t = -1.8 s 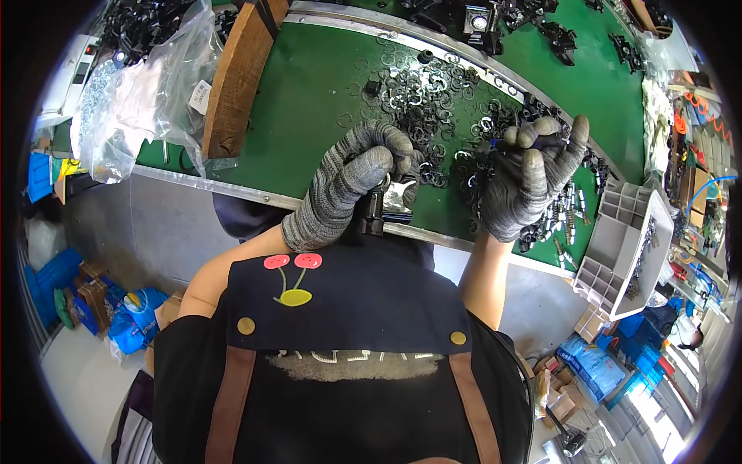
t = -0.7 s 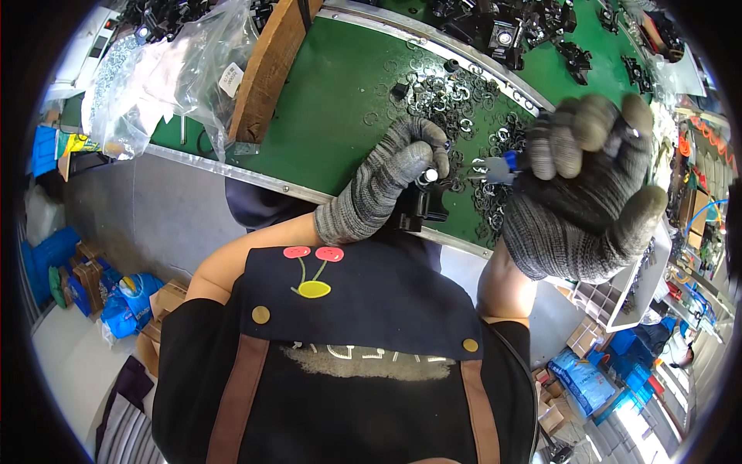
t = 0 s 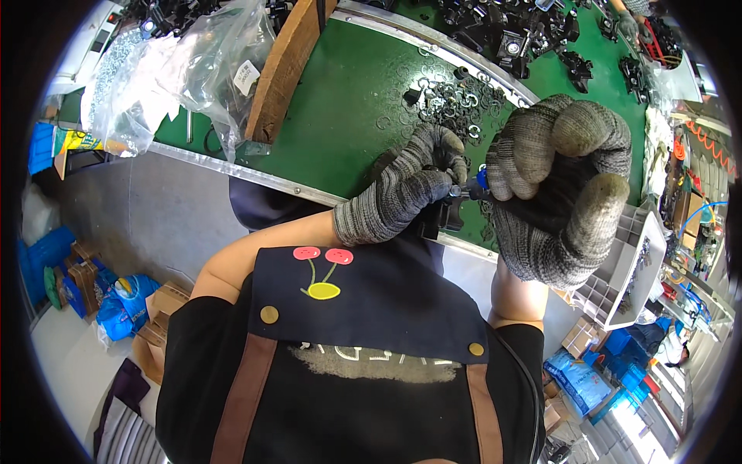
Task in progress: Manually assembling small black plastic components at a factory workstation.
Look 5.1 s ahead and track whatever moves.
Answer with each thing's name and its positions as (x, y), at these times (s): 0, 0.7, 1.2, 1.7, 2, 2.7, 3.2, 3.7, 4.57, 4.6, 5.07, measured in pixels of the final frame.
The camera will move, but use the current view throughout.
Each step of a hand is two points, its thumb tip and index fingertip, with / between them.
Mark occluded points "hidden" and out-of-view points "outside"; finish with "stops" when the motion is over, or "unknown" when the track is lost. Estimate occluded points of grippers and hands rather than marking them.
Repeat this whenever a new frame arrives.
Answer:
black plastic housing: (442, 212) (445, 217) (447, 221) (441, 212) (438, 206) (434, 199) (433, 204) (433, 208) (427, 165) (419, 164) hidden
blue-handled clip tool: (480, 182) (503, 193) (519, 201) (492, 178) (483, 181) (472, 184) (477, 186) (485, 189) hidden hidden hidden
left hand: (455, 176)/(462, 149) (432, 167)/(438, 141) (472, 178)/(481, 164) (459, 163)/(465, 163) (459, 144)/(470, 161) (431, 146)/(458, 153) (445, 183)/(454, 144) (443, 186)/(458, 143) (427, 110)/(435, 104) (418, 100)/(425, 98) unknown
right hand: (635, 194)/(569, 112) (475, 192)/(509, 119) (563, 293)/(576, 218) (565, 259)/(517, 201) (583, 110)/(588, 98) (480, 167)/(484, 158) (500, 185)/(565, 128) (523, 225)/(606, 175) (433, 140)/(435, 113) (442, 138)/(445, 111) (429, 124)/(432, 98)

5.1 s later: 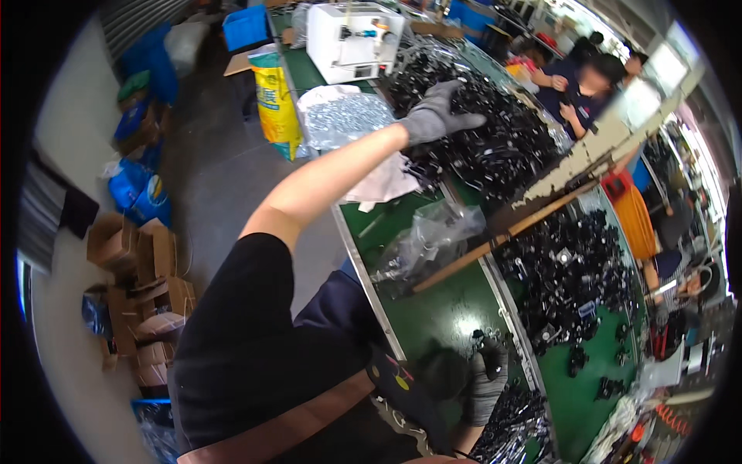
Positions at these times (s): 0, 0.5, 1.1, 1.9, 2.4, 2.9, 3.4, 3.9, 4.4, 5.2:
black plastic housing: hidden hidden hidden hidden (578, 304) (501, 353) (477, 374) (471, 370) (457, 380) (448, 393)
left hand: (484, 131)/(466, 85) (463, 186)/(463, 141) (489, 152)/(502, 126) (546, 357)/(575, 359) (553, 312)/(559, 307) (495, 382)/(514, 356) (489, 359)/(493, 376) (487, 350)/(496, 363) (471, 364)/(484, 364) (461, 377)/(468, 386)
right hand: (478, 355)/(488, 343) (478, 342)/(490, 328) (478, 378)/(492, 366) (483, 404)/(496, 396) (472, 402)/(486, 391) (495, 393)/(515, 380) (477, 392)/(496, 381) (484, 385)/(493, 377) (467, 385)/(483, 368) (444, 403)/(468, 386)

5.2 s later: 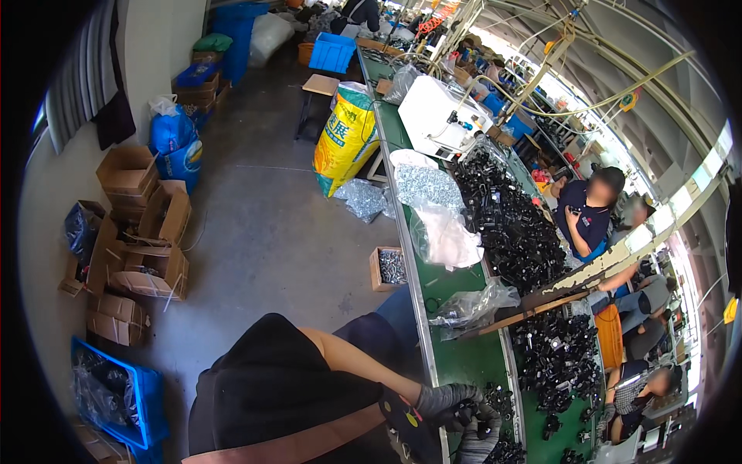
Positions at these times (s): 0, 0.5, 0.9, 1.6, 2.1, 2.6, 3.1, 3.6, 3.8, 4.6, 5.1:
black plastic housing: (466, 413) (462, 409) (463, 414) (484, 404) (485, 405) (487, 405) (492, 408) (486, 406) stops
silver metal valve pin: hidden hidden hidden outside outside outside (508, 407) (497, 400) (492, 397) hidden hidden
left hand: (482, 398)/(484, 408) (473, 399)/(479, 406) (480, 399)/(483, 405) (500, 390)/(501, 395) (502, 392)/(500, 399) (507, 384)/(501, 400) (511, 387)/(502, 404) (507, 395)/(504, 400) (505, 395)/(505, 399) (500, 402)/(499, 403) (501, 401)/(499, 403)
right hand: (470, 417)/(489, 404) (466, 414)/(484, 401) (475, 418)/(484, 412) outside (509, 457)/(510, 461) outside (498, 411)/(506, 405) (520, 428)/(547, 435) (517, 435)/(542, 442) (521, 426)/(539, 427) (520, 420)/(537, 417)

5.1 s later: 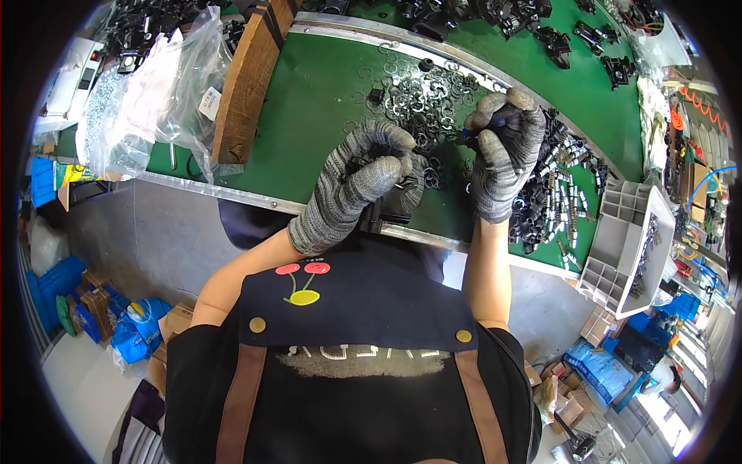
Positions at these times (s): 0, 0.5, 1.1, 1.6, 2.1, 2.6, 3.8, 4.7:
blue-handled clip tool: (470, 135) (414, 171) hidden hidden (428, 152) (428, 197) hidden hidden
black plastic housing: (380, 206) (398, 200) (393, 208) (383, 205) (383, 219) (391, 217) (338, 193) hidden
left hand: (394, 163)/(412, 142) (395, 154)/(412, 126) (403, 187)/(404, 134) (389, 176)/(410, 138) (388, 166)/(413, 127) (395, 196)/(415, 136) (339, 151)/(345, 113) (443, 9)/outside
right hand: (486, 133)/(517, 93) (573, 186)/(536, 57) (428, 136)/(424, 89) (530, 123)/(539, 101) (395, 195)/(412, 166) (463, 186)/(563, 119) (380, 159)/(387, 129) (554, 236)/(565, 219)

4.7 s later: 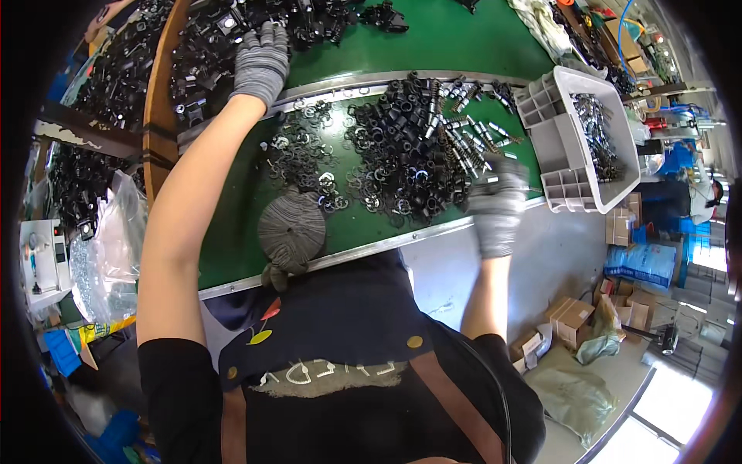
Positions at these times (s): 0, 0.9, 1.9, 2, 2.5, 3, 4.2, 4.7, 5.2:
blue-handled clip tool: hidden hidden hidden hidden (370, 213) hidden hidden hidden (365, 192)
black plastic housing: hidden hidden hidden (319, 39) (248, 190) (286, 243) (285, 237) (283, 238) (290, 243)
silver metal valve pin: hidden hidden hidden hidden (378, 131) (260, 194) (270, 217) stops
left hand: (284, 59)/(280, 25) (298, 56)/(282, 40) (347, 56)/(334, 30) (337, 45)/(317, 30) (200, 155)/(241, 141) (221, 209)/(288, 177) (231, 194)/(290, 194) (238, 195)/(289, 193) (268, 196)/(293, 190)
right hand: (476, 184)/(474, 162) (479, 201)/(477, 169) (511, 199)/(513, 181) (516, 197)/(517, 181) (369, 160)/(366, 152) (257, 228)/(255, 203) (384, 183)/(372, 164) (359, 189)/(354, 157) (380, 192)/(433, 115)

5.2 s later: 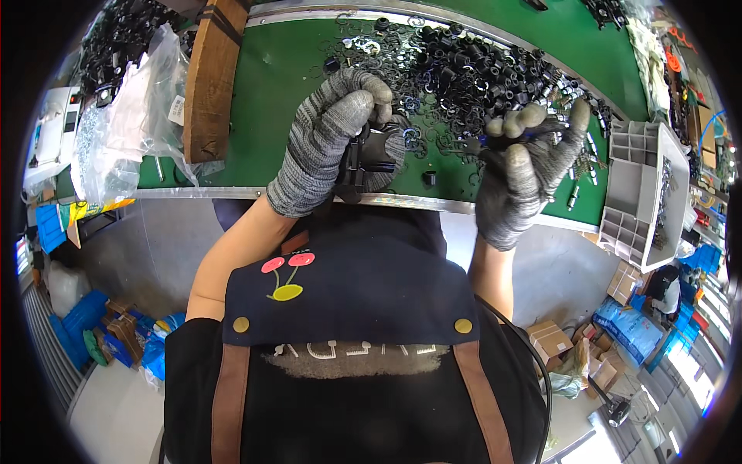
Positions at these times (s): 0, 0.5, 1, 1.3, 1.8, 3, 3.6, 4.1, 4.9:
blue-handled clip tool: (481, 142) (443, 104) (448, 153) (459, 139) (437, 161) (437, 170) (456, 130) (295, 126) hidden
silver metal valve pin: (348, 124) (348, 125) hidden hidden hidden hidden (365, 134) (384, 138) hidden
left hand: (362, 95)/(387, 102) (334, 84)/(382, 100) (370, 115)/(382, 98) (360, 111)/(379, 98) (364, 105)/(383, 103) (359, 103)/(385, 101) (358, 97)/(388, 90) (382, 119)/(394, 83) (370, 128)/(381, 93)
right hand: (511, 151)/(578, 102) (475, 101)/(537, 66) (496, 180)/(536, 123) (500, 163)/(541, 111) (469, 193)/(518, 125) (465, 182)/(531, 159) (614, 188)/(605, 88) (412, 48)/outside (304, 112)/(341, 3)

